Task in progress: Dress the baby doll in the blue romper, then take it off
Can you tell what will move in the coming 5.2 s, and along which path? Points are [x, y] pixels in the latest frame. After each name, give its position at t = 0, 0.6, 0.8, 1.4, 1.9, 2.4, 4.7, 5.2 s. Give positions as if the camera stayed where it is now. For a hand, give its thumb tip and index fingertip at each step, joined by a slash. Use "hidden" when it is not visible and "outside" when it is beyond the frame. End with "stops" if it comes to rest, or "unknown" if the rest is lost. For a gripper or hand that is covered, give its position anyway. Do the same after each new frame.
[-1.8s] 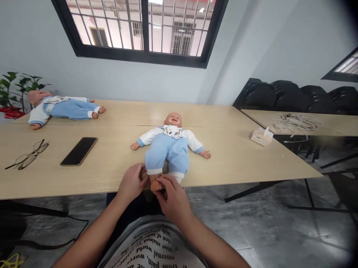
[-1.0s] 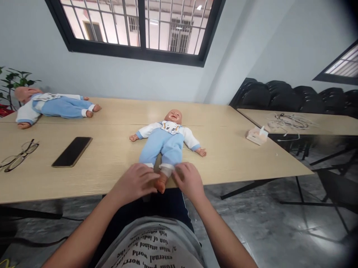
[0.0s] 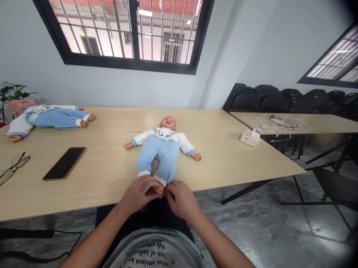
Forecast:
baby doll in white top: [162, 147] [161, 147] [160, 147] [161, 147] [163, 147] [166, 142] [214, 116] [214, 116]
blue romper: [159, 153] [155, 153] [155, 153] [155, 153] [161, 155] [168, 151] [209, 118] [209, 118]
left hand: [161, 194]/[159, 187] [186, 157]/[182, 156] [188, 151]/[186, 150] [188, 151]/[187, 152] [155, 135]/[156, 137] [157, 133]/[157, 135] unknown
right hand: [171, 188]/[170, 192] [193, 153]/[193, 156] [193, 153]/[193, 156] [195, 153]/[196, 154] [198, 147]/[198, 147] [191, 146]/[192, 137] [176, 129]/[176, 123] [177, 135]/[174, 135]

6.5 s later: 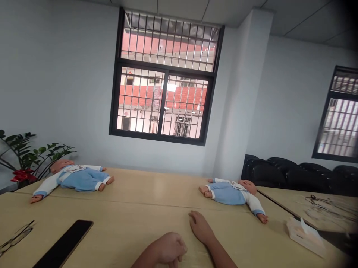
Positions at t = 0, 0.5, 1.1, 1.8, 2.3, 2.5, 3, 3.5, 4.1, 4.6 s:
baby doll in white top: [232, 192] [232, 192] [232, 192] [232, 192] [232, 192] [232, 192] [230, 192] [229, 191] [205, 197] [183, 222]
blue romper: [227, 194] [227, 194] [227, 194] [227, 194] [227, 194] [227, 194] [225, 193] [224, 192] [200, 198] [182, 235]
left hand: [188, 251]/[183, 252] [187, 252]/[184, 252] [186, 253]/[183, 252] [187, 253]/[184, 253] [187, 254]/[184, 254] [185, 253]/[183, 255] [184, 251]/[182, 255] [184, 250]/[183, 255] [185, 243]/[183, 249] [170, 213]/[171, 217]
right hand: [192, 220]/[189, 214] [192, 220]/[188, 214] [192, 220]/[187, 214] [191, 219]/[187, 214] [192, 220]/[187, 214] [193, 216]/[189, 212] [206, 196]/[210, 191] [204, 196]/[202, 193] [189, 215]/[186, 208] outside

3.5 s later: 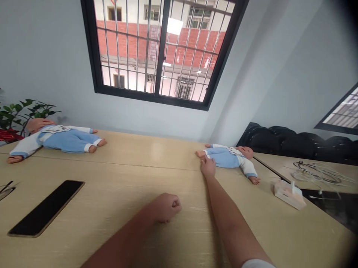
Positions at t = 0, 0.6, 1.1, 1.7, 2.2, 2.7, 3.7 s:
baby doll in white top: [229, 157] [206, 165] [180, 193] [180, 196] [179, 199] [183, 204] [179, 195]
blue romper: [224, 158] [200, 165] [178, 204] [179, 210] [183, 217] [185, 218] [177, 206]
left hand: [180, 209]/[178, 212] [182, 205]/[179, 209] [168, 183]/[168, 186] [166, 174]/[170, 165] [166, 178]/[164, 172] [166, 181]/[164, 174] [164, 176]/[165, 173]
right hand: [203, 161]/[202, 158] [187, 179]/[184, 172] outside/[187, 256] [213, 245]/[199, 236] [168, 173]/[164, 170] [173, 168]/[169, 166] [200, 169]/[195, 165]

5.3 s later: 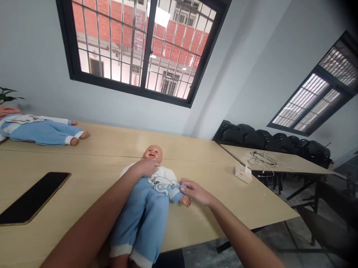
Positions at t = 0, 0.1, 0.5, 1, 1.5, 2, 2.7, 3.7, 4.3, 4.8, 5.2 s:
baby doll in white top: [148, 192] [149, 193] [149, 191] [147, 186] [142, 172] [148, 173] [162, 167] stops
blue romper: [144, 214] [146, 215] [151, 215] [152, 211] [189, 237] [192, 214] [194, 187] [160, 206] [161, 203] [161, 197] [164, 195]
right hand: [179, 187]/[184, 193] [181, 191]/[185, 197] [183, 205]/[184, 204] [172, 244]/[171, 248] [242, 264]/outside unknown

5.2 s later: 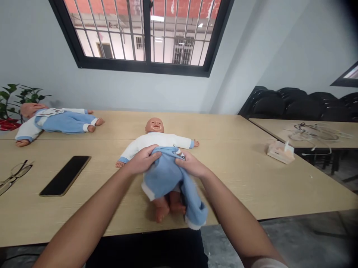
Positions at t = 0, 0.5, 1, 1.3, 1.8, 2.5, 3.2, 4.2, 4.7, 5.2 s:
baby doll in white top: [157, 149] [157, 149] [157, 149] [157, 149] [153, 153] [164, 135] [164, 137] [169, 137] [168, 136] [166, 134]
blue romper: [172, 179] [180, 176] [182, 175] [186, 182] [195, 199] [192, 191] [177, 178] [175, 177] [172, 177] [171, 168]
left hand: [164, 153]/[164, 155] [169, 168]/[170, 167] [171, 182]/[178, 162] [168, 187]/[167, 182] [181, 210]/[186, 200] [177, 196]/[182, 191] [154, 155]/[156, 156] [153, 152]/[155, 153] [156, 154]/[161, 142] [157, 154]/[155, 142]
right hand: [174, 160]/[165, 152] [180, 158]/[173, 154] [179, 163]/[173, 156] [178, 148]/[170, 160] [147, 175]/[162, 174] [175, 135]/[173, 137] [166, 148]/[171, 135] [167, 145]/[167, 147] [166, 145]/[162, 146] unknown

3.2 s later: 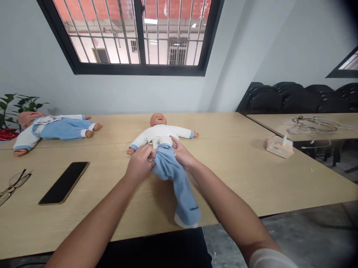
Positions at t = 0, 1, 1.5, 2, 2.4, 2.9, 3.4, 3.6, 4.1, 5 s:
baby doll in white top: [160, 138] [164, 137] [164, 137] [162, 135] [161, 142] [163, 144] [165, 145] stops
blue romper: [176, 179] [173, 178] [170, 177] [169, 168] [177, 158] [171, 157] [171, 159] [173, 156] [172, 163] [175, 162]
left hand: [151, 156]/[153, 157] [150, 153]/[152, 154] [153, 156]/[157, 144] [154, 155]/[151, 143] [161, 173]/[158, 163] [149, 167]/[142, 159] [148, 186]/[138, 180] [148, 192]/[142, 186] [155, 191]/[145, 190] [173, 158]/[173, 145]
right hand: [163, 149]/[168, 135] [164, 146]/[163, 148] [162, 146]/[159, 147] unknown

